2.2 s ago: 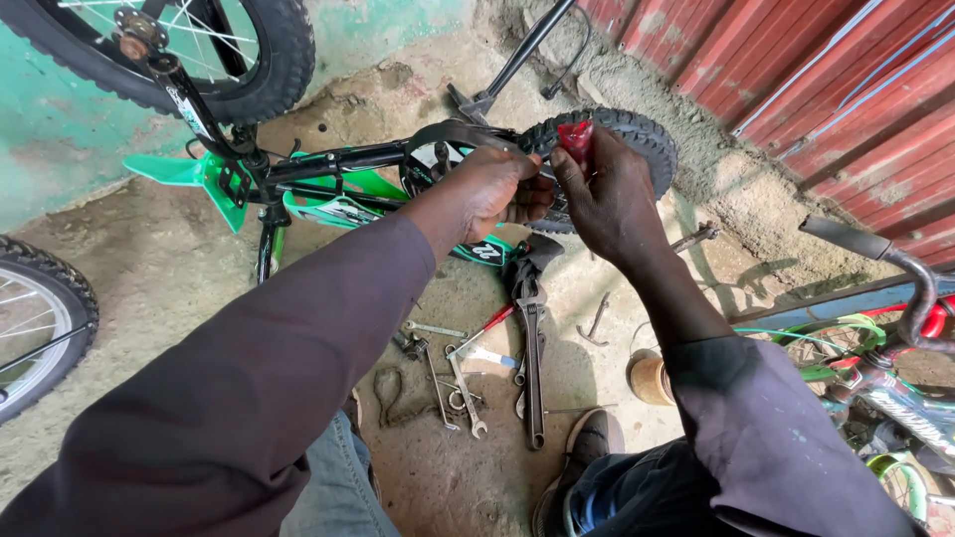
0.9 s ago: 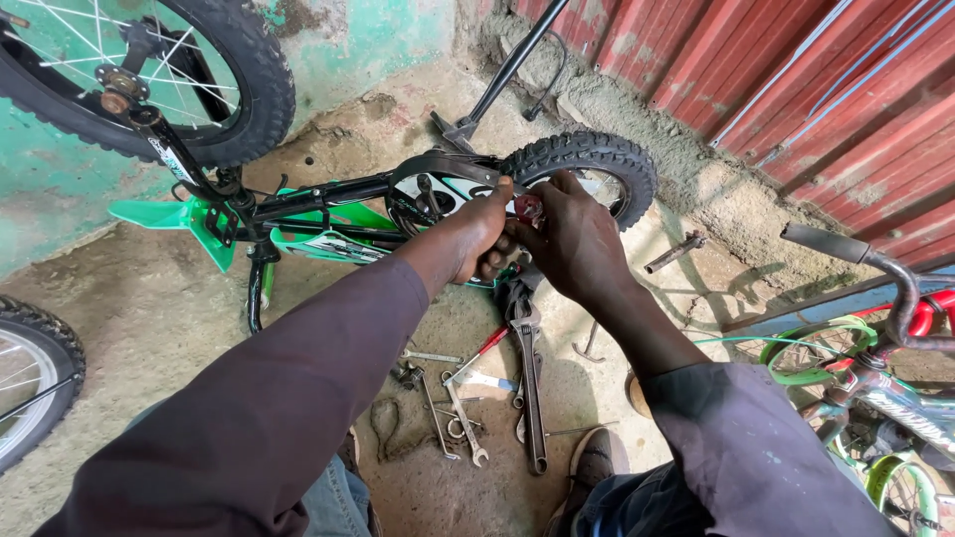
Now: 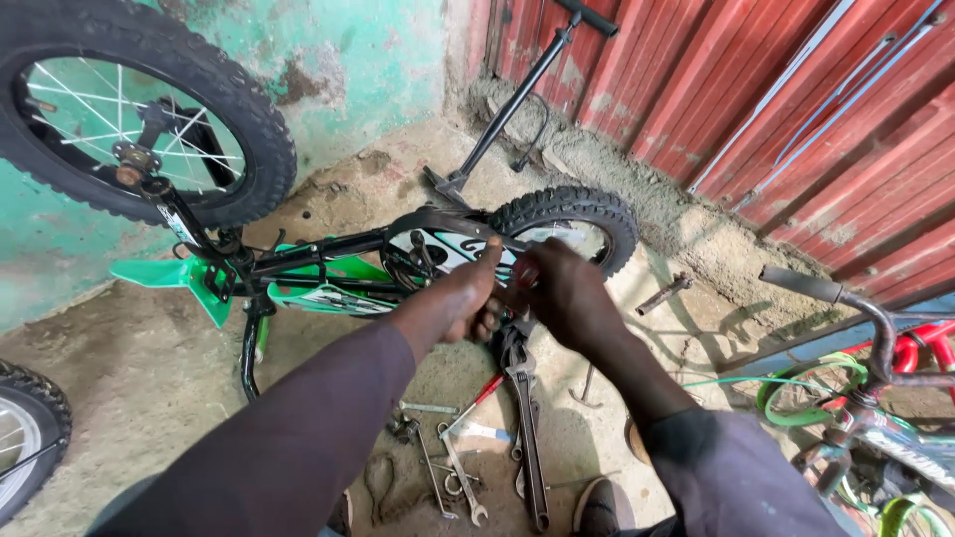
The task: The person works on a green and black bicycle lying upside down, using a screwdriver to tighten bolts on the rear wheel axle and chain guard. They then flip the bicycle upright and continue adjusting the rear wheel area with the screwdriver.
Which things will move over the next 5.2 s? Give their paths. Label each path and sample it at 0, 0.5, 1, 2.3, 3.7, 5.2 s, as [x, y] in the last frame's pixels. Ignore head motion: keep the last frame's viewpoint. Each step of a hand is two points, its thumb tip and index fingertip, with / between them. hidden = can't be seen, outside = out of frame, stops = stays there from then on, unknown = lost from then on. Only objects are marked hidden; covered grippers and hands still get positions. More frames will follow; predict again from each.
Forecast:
red-handled screwdriver: [518, 292] [449, 371] [466, 381] [560, 347] [553, 369] [486, 380]
left hand: [485, 243]/[516, 307] [455, 348]/[457, 371] [466, 404]/[457, 418] [554, 357]/[547, 375] [558, 384]/[551, 395] [480, 368]/[485, 366]
right hand: [520, 291]/[523, 270] [547, 322]/[547, 324] [515, 360]/[538, 339] [630, 338]/[646, 329] [587, 346]/[583, 354] [490, 395]/[486, 409]

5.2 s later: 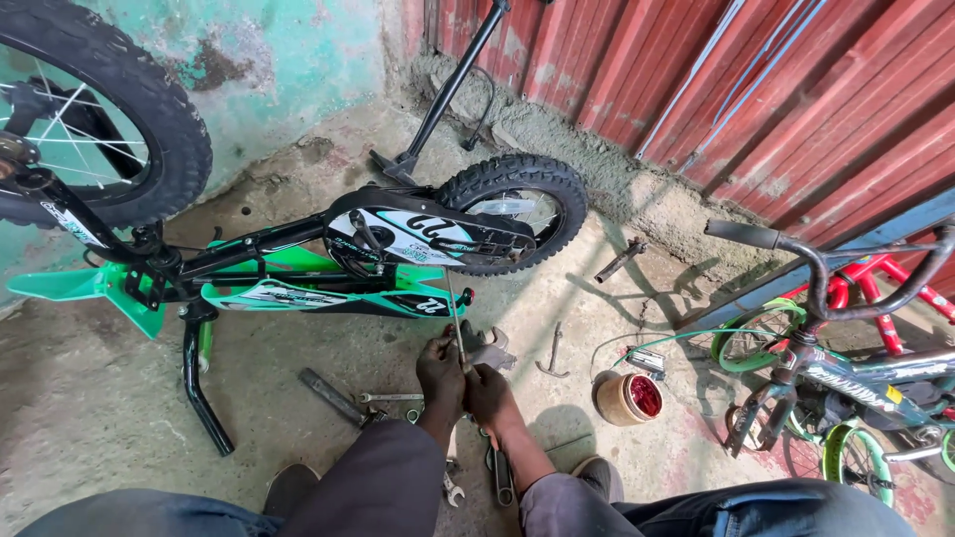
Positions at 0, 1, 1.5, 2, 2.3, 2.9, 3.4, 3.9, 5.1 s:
red-handled screwdriver: [461, 352] [508, 350] [511, 349] [515, 352] [523, 345] stops
left hand: [455, 342]/[459, 340] [439, 302]/[449, 300] [438, 300]/[448, 300] [487, 275]/[492, 285] [506, 271]/[510, 274] [501, 267]/[507, 270] stops
right hand: [465, 364]/[463, 378] [523, 373]/[521, 370] [525, 370]/[522, 365] [519, 383]/[518, 376] [524, 378]/[524, 371] [526, 369]/[528, 363] [527, 366]/[530, 361] [529, 364]/[533, 357] [542, 360]/[524, 359]

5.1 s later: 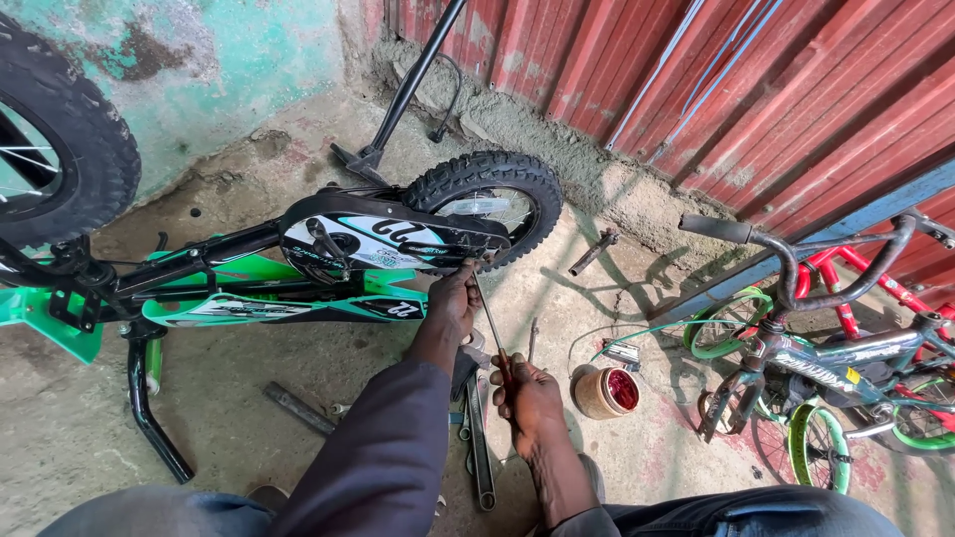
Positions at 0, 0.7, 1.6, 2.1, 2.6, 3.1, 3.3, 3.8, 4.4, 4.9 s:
left hand: [468, 263]/[474, 270] [515, 348]/[520, 353] [509, 339]/[500, 359] [500, 341]/[514, 357] [506, 339]/[501, 356] [501, 343]/[501, 361] [501, 340]/[502, 359] [502, 346]/[506, 360] [515, 350]/[512, 365] [517, 347]/[505, 367]
right hand: [517, 362]/[498, 362] [518, 357]/[503, 369] [511, 371]/[506, 372] [509, 363]/[497, 369] [497, 364]/[499, 375] [634, 340]/[663, 344] [611, 341]/[625, 344] [508, 399]/[510, 387] [523, 382]/[509, 381] [528, 379]/[514, 382]

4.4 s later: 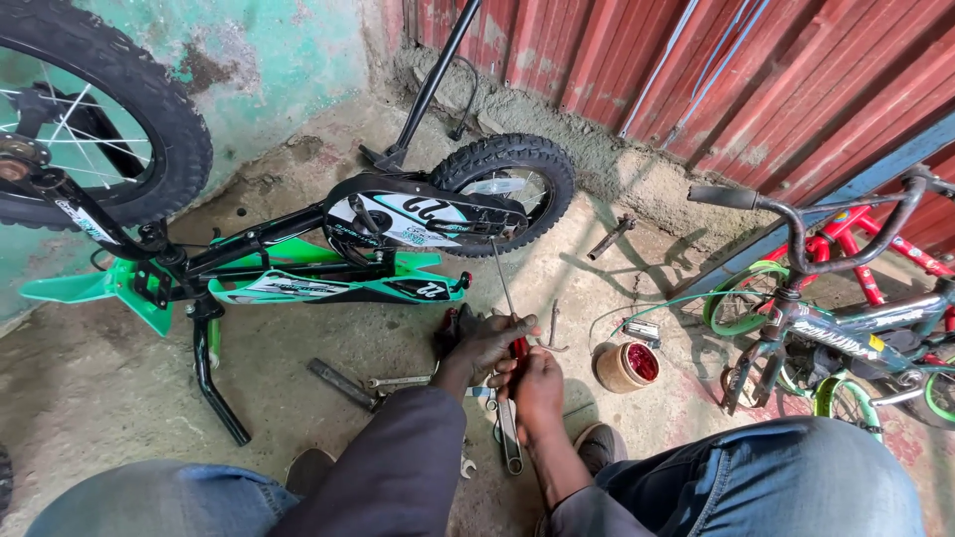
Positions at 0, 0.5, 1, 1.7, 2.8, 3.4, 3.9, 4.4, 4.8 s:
red-handled screwdriver: [512, 313] [517, 313] [510, 312] [509, 307] [510, 301] [506, 294] [508, 301] stops
left hand: [531, 321]/[529, 336] [532, 318]/[522, 338] [530, 315]/[523, 338] [521, 309]/[531, 320] [454, 186]/[458, 206] [465, 218]/[464, 195] [463, 244]/[455, 233] [471, 248]/[470, 248] [479, 252]/[476, 254]
right hand: [539, 350]/[526, 350] [543, 347]/[530, 350] [530, 346]/[523, 355] [532, 336]/[526, 352] [524, 318]/[507, 314] [516, 315]/[510, 300] [505, 326]/[515, 311] [518, 325]/[525, 307] [517, 325]/[518, 307]

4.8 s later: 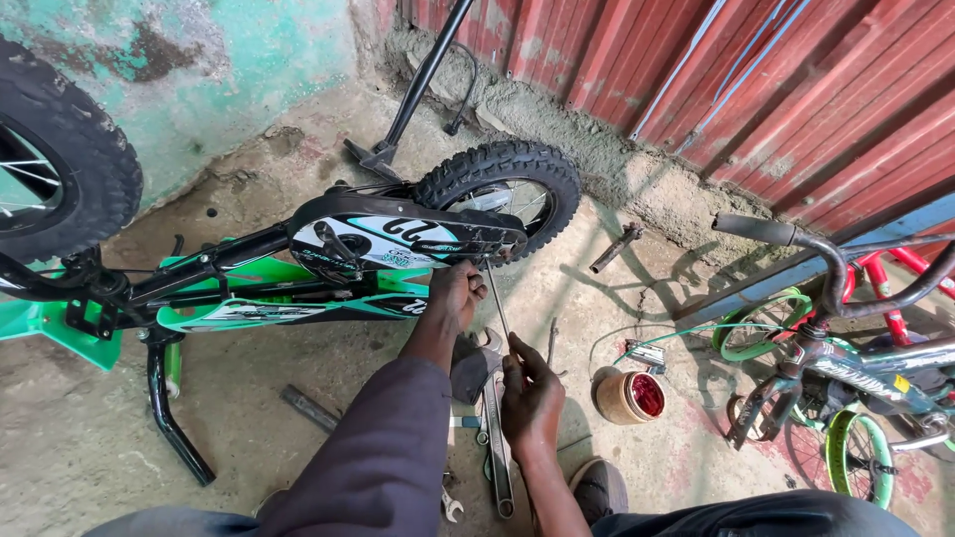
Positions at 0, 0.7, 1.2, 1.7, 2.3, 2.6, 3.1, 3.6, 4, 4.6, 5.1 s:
red-handled screwdriver: [506, 331] [506, 342] [537, 344] [491, 347] [518, 355] [513, 213] [509, 306] [498, 323] [498, 323] [495, 321] [482, 324]
green and black child's bicycle: [272, 270] [272, 270] [272, 270] [272, 270] [272, 270] [246, 280] [265, 278] [259, 276] [256, 277] [241, 271] [170, 253]
left hand: [472, 266]/[468, 270] [463, 292]/[463, 275] [491, 344]/[501, 321] [481, 361]/[475, 351] [478, 351]/[482, 351] [376, 287]/[355, 276] [390, 270]/[379, 267] [375, 247]/[368, 244] [366, 239]/[363, 235] [348, 220]/[348, 211] [281, 158]/[281, 147]
right hand: [512, 361]/[513, 340] [514, 369]/[505, 355] [501, 360]/[500, 351] [466, 378]/[464, 377] [484, 361]/[483, 368] [485, 246]/[487, 254] [487, 313]/[479, 306] [473, 338]/[467, 330] [475, 336]/[468, 331] [474, 330]/[467, 327] [461, 335]/[454, 328]

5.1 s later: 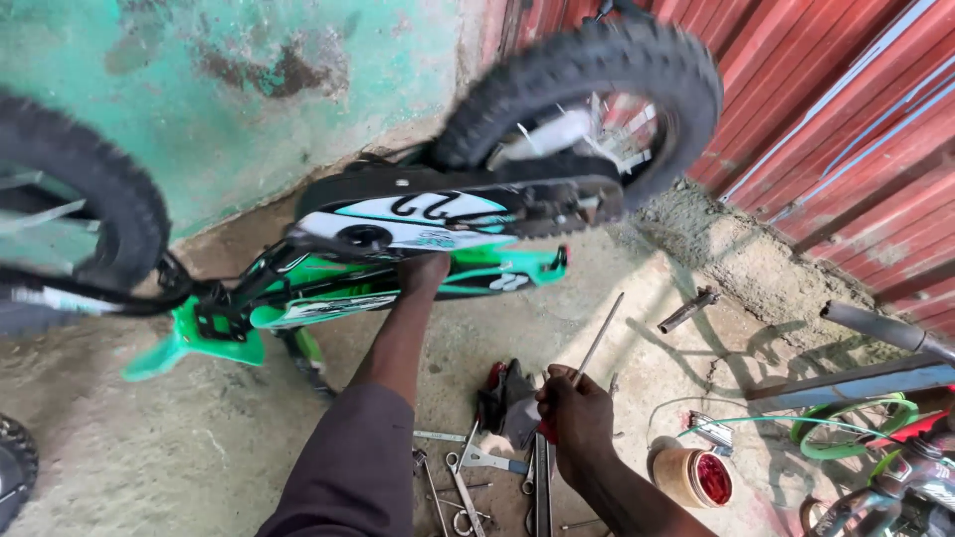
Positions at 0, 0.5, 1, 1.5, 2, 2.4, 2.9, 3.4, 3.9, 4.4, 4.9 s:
red-handled screwdriver: [579, 370] [563, 313] [625, 272] [634, 287] [676, 312] [678, 312] [656, 320] [656, 328] [614, 346] [556, 360] [537, 337]
green and black child's bicycle: [336, 261] [354, 201] [458, 234] [483, 268] [525, 295] [530, 296] [530, 280] [528, 256] [525, 261] [511, 258] [504, 255]
left hand: [424, 185]/[426, 175] [329, 90]/[330, 78] [352, 186]/[356, 188] [423, 260]/[427, 260] [465, 317]/[476, 312] [497, 342]/[498, 320] [512, 331]/[511, 307] [505, 320]/[505, 302] [503, 323]/[507, 303] [507, 326]/[512, 301] [504, 319]/[514, 314]
right hand: [557, 377]/[549, 368] [538, 316]/[530, 314] [577, 267]/[569, 271] [600, 286]/[588, 294] [642, 310]/[630, 316] [640, 313]/[631, 322] [619, 315]/[623, 320] [628, 322]/[628, 322] [587, 342]/[585, 339] [538, 349]/[537, 349] [519, 327]/[518, 329]

